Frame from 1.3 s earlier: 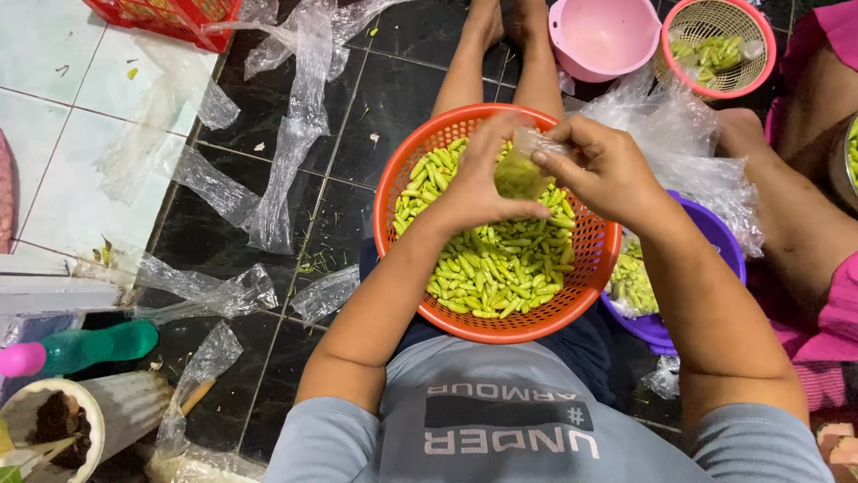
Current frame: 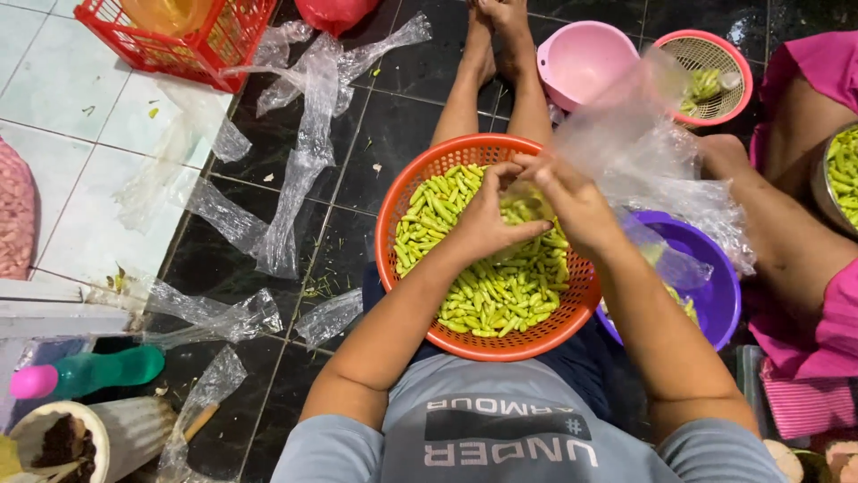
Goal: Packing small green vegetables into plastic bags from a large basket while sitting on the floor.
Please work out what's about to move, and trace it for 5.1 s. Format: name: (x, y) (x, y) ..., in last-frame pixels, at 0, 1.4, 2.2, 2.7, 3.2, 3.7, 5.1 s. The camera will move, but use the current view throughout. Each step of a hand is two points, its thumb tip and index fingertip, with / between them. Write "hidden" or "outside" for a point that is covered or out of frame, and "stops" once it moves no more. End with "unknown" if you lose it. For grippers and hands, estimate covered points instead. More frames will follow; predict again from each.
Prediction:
clear plastic bag of green chilies: (526, 204) (580, 236) (541, 253) (520, 248) (527, 248) (525, 250) (708, 254)
left hand: (546, 229)/(515, 170) (538, 249)/(555, 202) (504, 215)/(494, 174) (508, 218)/(473, 146) (521, 233)/(522, 172) (518, 252)/(491, 182) (288, 265)/(278, 258)
right hand: (529, 171)/(517, 168) (547, 207)/(550, 231) (512, 226)/(518, 209) (531, 233)/(543, 193) (525, 221)/(526, 205) (522, 226)/(533, 224) (747, 243)/(769, 235)

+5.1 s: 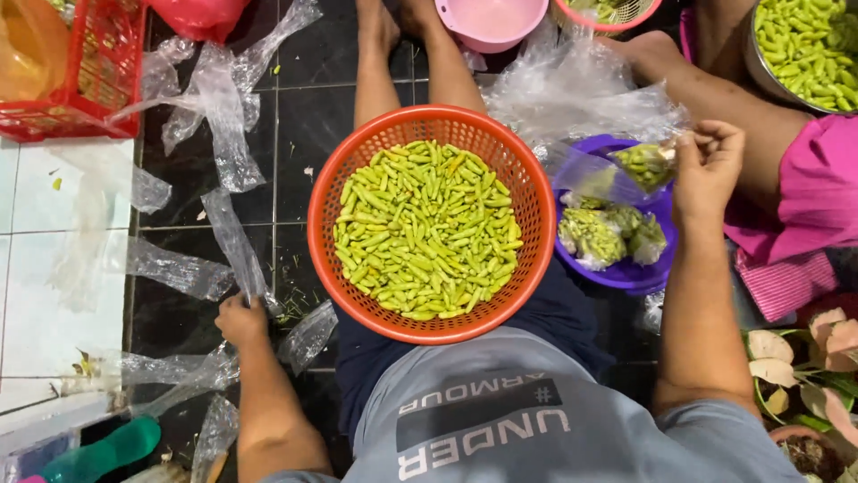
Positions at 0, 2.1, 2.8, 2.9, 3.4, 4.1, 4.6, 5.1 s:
clear plastic bag of green chilies: (646, 165) hidden (639, 232) stops
clear plastic bag: (237, 248) (534, 141) (454, 104) (430, 125) (404, 157) (401, 170) (415, 166) (433, 182)
right hand: (685, 141)/(704, 126) (612, 63)/(619, 36) (481, 111)/(520, 84) (428, 167)/(439, 129) (453, 141)/(448, 142) (427, 203)/(425, 179) (433, 190)/(436, 165) (451, 180)/(454, 141)

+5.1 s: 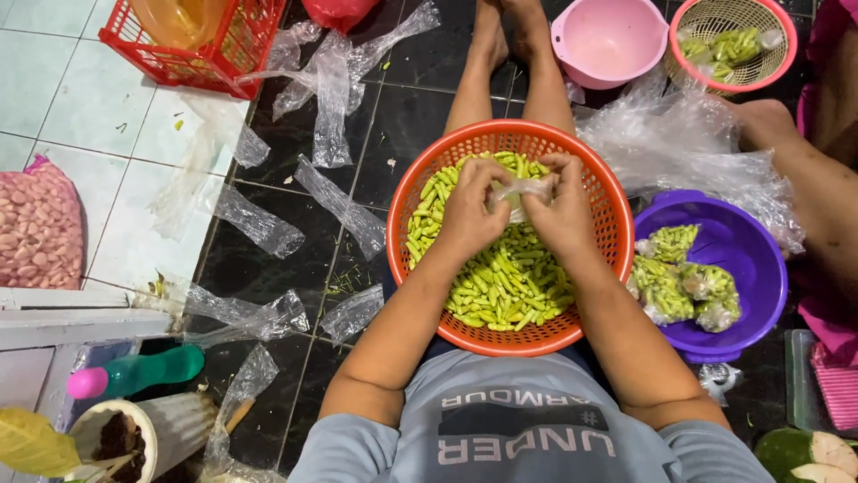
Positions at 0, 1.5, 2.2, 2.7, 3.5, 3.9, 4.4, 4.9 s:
clear plastic bag: (517, 193) (476, 161) (481, 169) (492, 170) (511, 190) (504, 190) (505, 177) (507, 183)
left hand: (500, 200)/(502, 177) (514, 180)/(458, 122) (511, 182)/(463, 127) (518, 191)/(483, 131) (539, 206)/(506, 138) (536, 209)/(507, 137) (530, 193)/(493, 131) (529, 200)/(494, 136)
right hand: (529, 197)/(542, 162) (481, 248)/(497, 195) (493, 269)/(496, 235) (519, 244)/(522, 226) (531, 193)/(497, 182) (515, 197)/(490, 159) (524, 290)/(503, 251) (538, 271)/(512, 250)

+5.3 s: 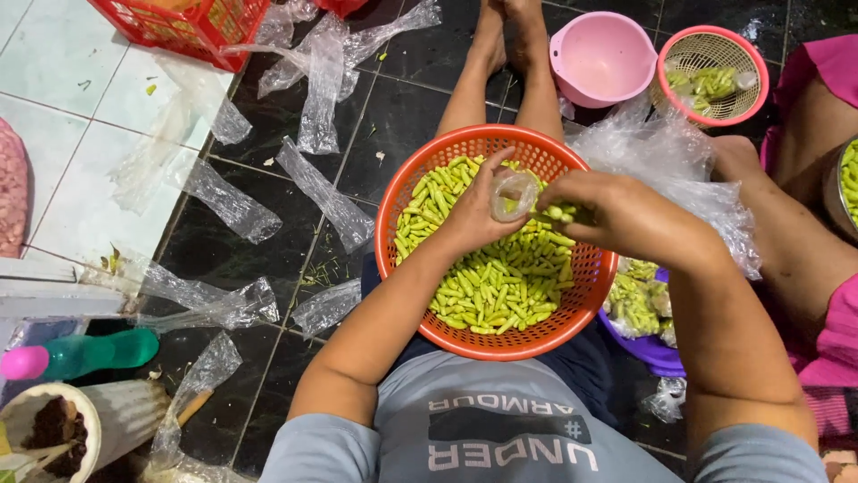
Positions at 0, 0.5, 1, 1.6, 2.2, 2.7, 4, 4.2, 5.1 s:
clear plastic bag: (512, 196) (506, 200) (489, 186) (522, 182) (544, 200) (544, 202) (458, 135) (535, 225) (516, 192)
left hand: (528, 216)/(510, 148) (533, 216)/(507, 143) (512, 186)/(476, 130) (512, 230)/(518, 199) (527, 238)/(532, 215) (525, 234)/(529, 205) (452, 153)/(489, 145) (509, 241)/(533, 192) (505, 216)/(484, 149)
right hand: (564, 230)/(543, 210) (522, 202)/(502, 188) (536, 181)/(520, 150) (578, 146)/(575, 118) (661, 85)/(657, 81) (698, 114)/(702, 98) (523, 177)/(509, 191) (513, 194)/(514, 208) (511, 201)/(507, 203)

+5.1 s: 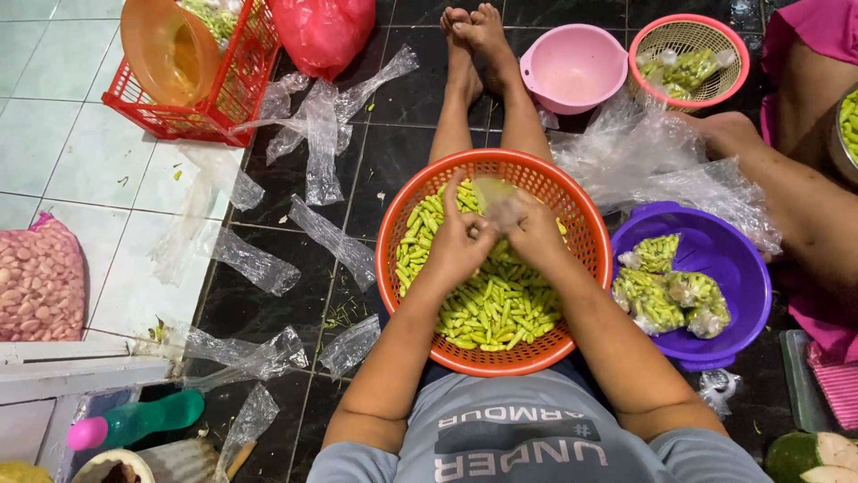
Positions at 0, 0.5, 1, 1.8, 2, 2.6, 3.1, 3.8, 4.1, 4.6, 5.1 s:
clear plastic bag: (496, 207) (485, 244) (486, 243) (506, 240) (506, 232) (496, 224) (492, 229) (574, 225) (715, 223) (644, 258) (660, 266)
left hand: (489, 232)/(457, 174) (471, 204)/(433, 169) (481, 216)/(448, 163) (500, 220)/(511, 208) (492, 213)/(480, 181) (495, 220)/(492, 184) (486, 223)/(477, 177) (484, 249)/(491, 211) (350, 274)/(323, 256) (354, 323)/(345, 329) (335, 339)/(339, 342)
right hand: (495, 216)/(492, 218) (478, 225)/(478, 212) (494, 215)/(518, 162) (495, 210)/(492, 203) (496, 210)/(499, 203) (499, 210)/(503, 202) (494, 210)/(497, 189) (586, 184)/(607, 172) (743, 194)/(766, 184) (640, 243)/(647, 223) (642, 203)/(648, 185)

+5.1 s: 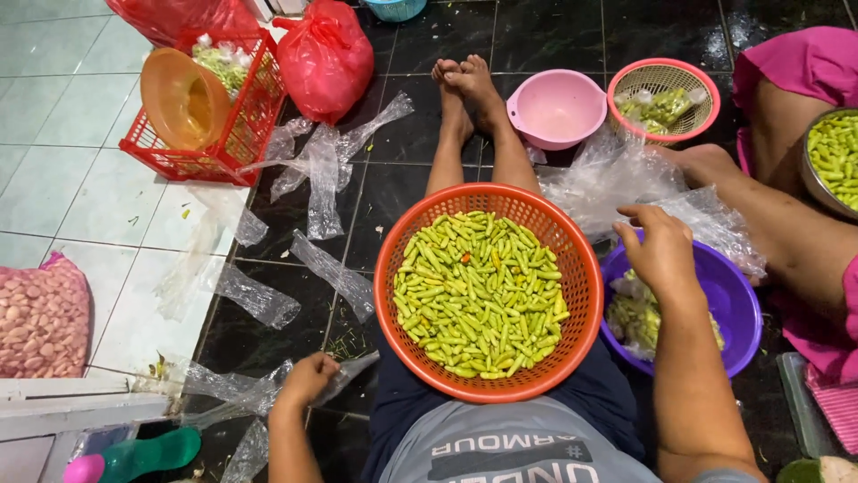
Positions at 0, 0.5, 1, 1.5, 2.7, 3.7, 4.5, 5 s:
clear plastic bag: (343, 376) (268, 275) (418, 214) (431, 203) (473, 234) (460, 226) (472, 235) (470, 234)
left hand: (332, 368)/(335, 372) (290, 252)/(267, 228) (428, 206)/(426, 191) (444, 223)/(420, 185) (462, 247)/(469, 245) (465, 245)/(461, 253) (473, 242)/(463, 245) (469, 246)/(460, 232)
right hand: (620, 230)/(624, 213) (536, 215)/(534, 201) (467, 227)/(469, 212) (459, 264)/(463, 241) (492, 229)/(490, 223) (488, 233)/(485, 232) (495, 221)/(494, 235) (482, 233)/(487, 229)

